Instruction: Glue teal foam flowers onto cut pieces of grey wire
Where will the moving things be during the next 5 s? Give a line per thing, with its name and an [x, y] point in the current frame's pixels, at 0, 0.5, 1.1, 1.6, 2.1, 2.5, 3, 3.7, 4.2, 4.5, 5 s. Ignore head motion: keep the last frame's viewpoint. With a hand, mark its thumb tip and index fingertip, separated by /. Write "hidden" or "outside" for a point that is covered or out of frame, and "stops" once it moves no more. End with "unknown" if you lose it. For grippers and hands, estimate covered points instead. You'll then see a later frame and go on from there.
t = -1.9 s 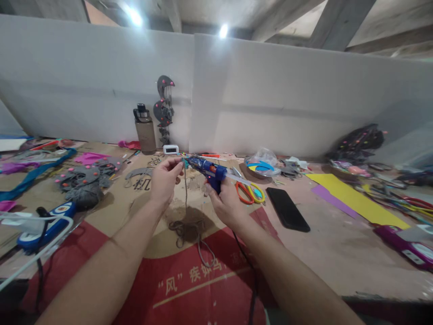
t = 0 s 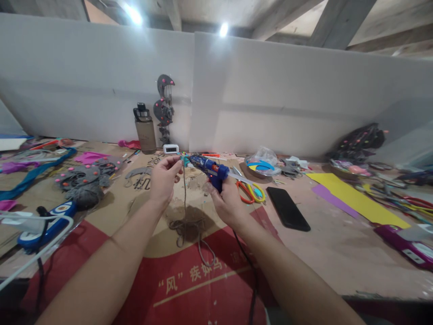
blue hot glue gun: [210, 168] [212, 168] [214, 169] [210, 185] [204, 184] stops
teal foam flower: [185, 162] [186, 161] [188, 162] [193, 169] [200, 171] [204, 171] [203, 170] [203, 172] stops
left hand: [184, 161]/[181, 159] [185, 161]/[182, 159] [187, 164]/[183, 161] [192, 170]/[190, 168] [196, 173]/[196, 169] [202, 171]/[200, 169] [203, 170]/[201, 171] [203, 172]/[201, 173] stops
right hand: [210, 182]/[209, 171] [210, 182]/[209, 172] [213, 180]/[213, 178] [215, 180]/[220, 182] [201, 174]/[206, 172] [210, 172]/[211, 172] [208, 175]/[206, 175] stops

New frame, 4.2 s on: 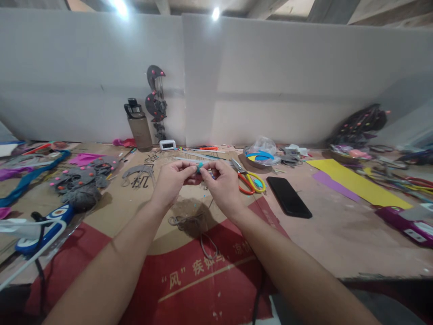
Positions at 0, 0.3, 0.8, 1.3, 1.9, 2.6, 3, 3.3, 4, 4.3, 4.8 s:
teal foam flower: [200, 166] [200, 167] [200, 168] [201, 172] [199, 173] [200, 175] [199, 176] [203, 174] stops

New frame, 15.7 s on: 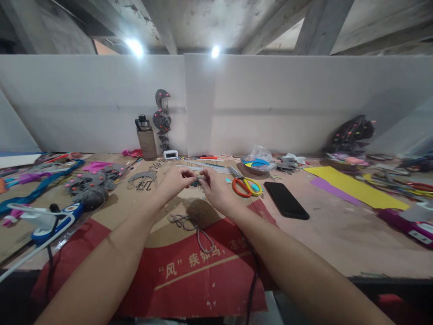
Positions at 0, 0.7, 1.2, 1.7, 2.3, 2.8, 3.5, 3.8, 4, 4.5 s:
blue hot glue gun: hidden [199, 181] [199, 181] [205, 168] [213, 151] [208, 155] [202, 160] stops
teal foam flower: [196, 182] [164, 155] [151, 142] [180, 156] [178, 157] stops
grey wire strand: [186, 221] [180, 219] [179, 218] [179, 219] [174, 218] stops
left hand: [197, 179]/[196, 181] [163, 152]/[160, 153] [148, 141]/[143, 142] [178, 153]/[176, 153] [175, 154]/[174, 154] [179, 156]/[176, 157] stops
right hand: [201, 180]/[199, 176] [199, 175]/[200, 182] [200, 173]/[198, 186] unknown

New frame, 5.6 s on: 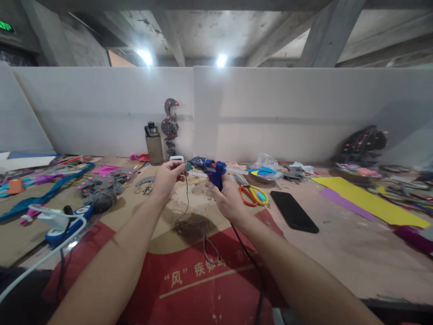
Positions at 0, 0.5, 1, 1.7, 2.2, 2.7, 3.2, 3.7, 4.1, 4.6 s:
blue hot glue gun: [211, 168] [212, 168] [215, 166] [211, 187] stops
teal foam flower: [189, 166] [189, 166] [188, 166] [200, 175] [207, 178] stops
grey wire strand: [182, 226] [182, 226] [181, 226] [188, 225] [191, 226] stops
left hand: [189, 164]/[186, 165] [189, 164]/[186, 165] [187, 163]/[184, 164] [197, 173]/[197, 172] [207, 178]/[206, 176] stops
right hand: [209, 182]/[208, 178] [209, 181]/[208, 174] [213, 178]/[213, 175] [214, 179]/[217, 180] [210, 177]/[211, 178] [211, 176]/[211, 180] stops

